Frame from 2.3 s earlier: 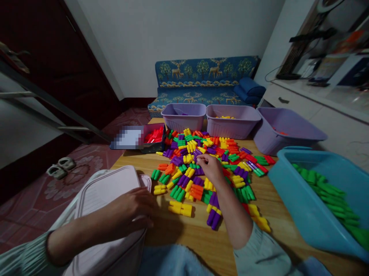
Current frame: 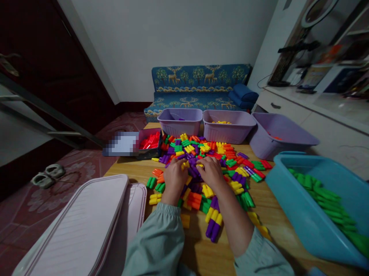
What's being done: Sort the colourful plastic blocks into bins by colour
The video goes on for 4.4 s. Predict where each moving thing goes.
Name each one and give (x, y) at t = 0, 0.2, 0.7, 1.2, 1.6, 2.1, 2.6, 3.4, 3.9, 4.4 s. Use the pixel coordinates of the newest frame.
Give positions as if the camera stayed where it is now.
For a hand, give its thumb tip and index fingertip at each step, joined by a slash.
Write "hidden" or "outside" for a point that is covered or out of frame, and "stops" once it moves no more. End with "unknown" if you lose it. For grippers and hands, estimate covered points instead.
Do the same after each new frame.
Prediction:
handful of yellow blocks: (199, 166) (198, 166) (203, 158) (199, 161) (197, 158) (198, 160) (207, 161) (228, 119) (219, 121) (219, 121)
left hand: (186, 167)/(185, 161) (185, 168)/(186, 159) (188, 158)/(187, 154) (194, 156)/(195, 156) (173, 150)/(187, 146) (172, 151)/(187, 146) (179, 148)/(188, 147) (178, 152)/(184, 151) stops
right hand: (198, 166)/(196, 163) (200, 168)/(194, 163) (204, 159)/(202, 154) (198, 159)/(200, 157) (206, 154)/(207, 153) (202, 157)/(204, 155) (211, 152)/(208, 153) (237, 109)/(229, 111) (237, 113)/(228, 116) (219, 151)/(220, 148)

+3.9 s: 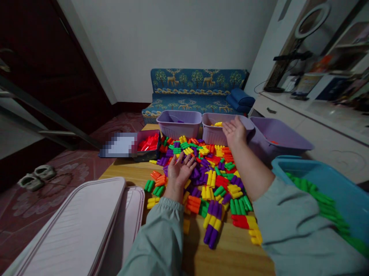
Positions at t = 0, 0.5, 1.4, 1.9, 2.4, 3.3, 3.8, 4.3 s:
handful of green blocks: hidden hidden hidden hidden hidden (211, 174) (210, 160) (200, 168)
left hand: (177, 154)/(184, 152) (179, 154)/(186, 152) (195, 162)/(197, 158) (194, 161)/(196, 158) (194, 164)/(196, 159) (204, 177)/(205, 169) (192, 152)/(193, 157) (190, 153)/(188, 154)
right hand: (236, 117)/(227, 119) (218, 154)/(219, 151) (239, 159)/(245, 157) (235, 157)/(239, 159) (216, 160)/(214, 158) (227, 177)/(221, 171) (208, 161)/(208, 166) (198, 169)/(199, 175)

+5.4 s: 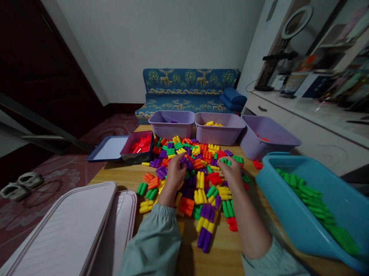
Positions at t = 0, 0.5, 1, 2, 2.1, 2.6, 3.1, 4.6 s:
handful of green blocks: (225, 162) (215, 166) (211, 167) (293, 174) (307, 175) hidden hidden hidden
left hand: (185, 165)/(188, 153) (188, 172)/(193, 162) (195, 169)/(196, 164) (195, 173)/(196, 168) (194, 172)/(196, 167) (187, 171)/(188, 165) (162, 182)/(165, 172) (173, 186)/(178, 177)
right hand: (217, 162)/(218, 162) (212, 168)/(212, 164) (211, 170)/(210, 165) unknown

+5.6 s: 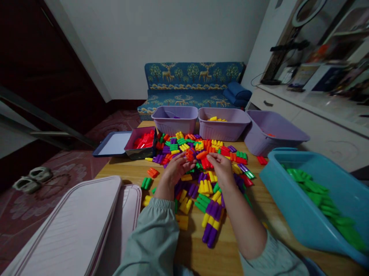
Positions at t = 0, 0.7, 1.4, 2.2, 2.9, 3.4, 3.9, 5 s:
red block: (206, 163) (203, 160) (202, 164) (208, 152) (143, 143) hidden hidden hidden
handful of orange blocks: (190, 156) (194, 155) (188, 160) (187, 159) (184, 158) (182, 157) (180, 154) (184, 159)
left hand: (189, 159)/(189, 153) (184, 151)/(193, 151) stops
right hand: (206, 155)/(207, 156) (205, 155)/(205, 152) (204, 157)/(201, 149) (209, 152)/(210, 153) (147, 143)/(147, 139) (187, 150)/(185, 147) (218, 157)/(216, 153) (220, 161)/(217, 158)

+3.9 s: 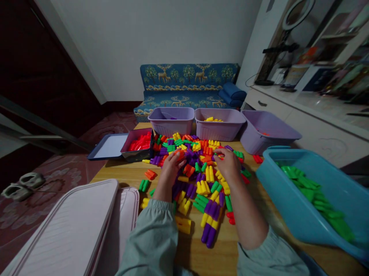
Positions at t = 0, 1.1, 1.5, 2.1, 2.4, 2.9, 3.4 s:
handful of orange blocks: (178, 155) (181, 160) (181, 164) (185, 160) (189, 160) (191, 160) (185, 163)
left hand: (179, 153)/(181, 150) (189, 164)/(183, 158) (184, 155)/(183, 153) (177, 150)/(187, 149) (177, 150)/(190, 149) (176, 149)/(189, 149) (171, 146)/(184, 143)
right hand: (215, 157)/(213, 153) (217, 161)/(214, 158) (212, 165)/(204, 153) (211, 156)/(208, 159) (202, 153)/(200, 154) (197, 154)/(196, 154) (181, 165)/(180, 160)

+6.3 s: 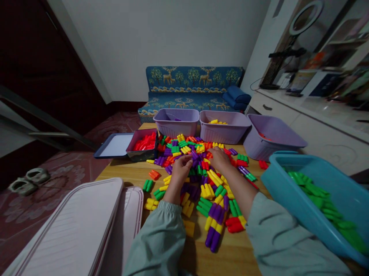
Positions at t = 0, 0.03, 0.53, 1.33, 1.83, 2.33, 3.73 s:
handful of orange blocks: hidden hidden (206, 147) (205, 159) (201, 161) (199, 164) (202, 161)
right hand: (212, 158)/(208, 151) (212, 157)/(208, 151) (207, 152)/(204, 144) (203, 158)/(204, 153) (202, 158)/(204, 156) (199, 161)/(202, 161) (200, 160)/(201, 158)

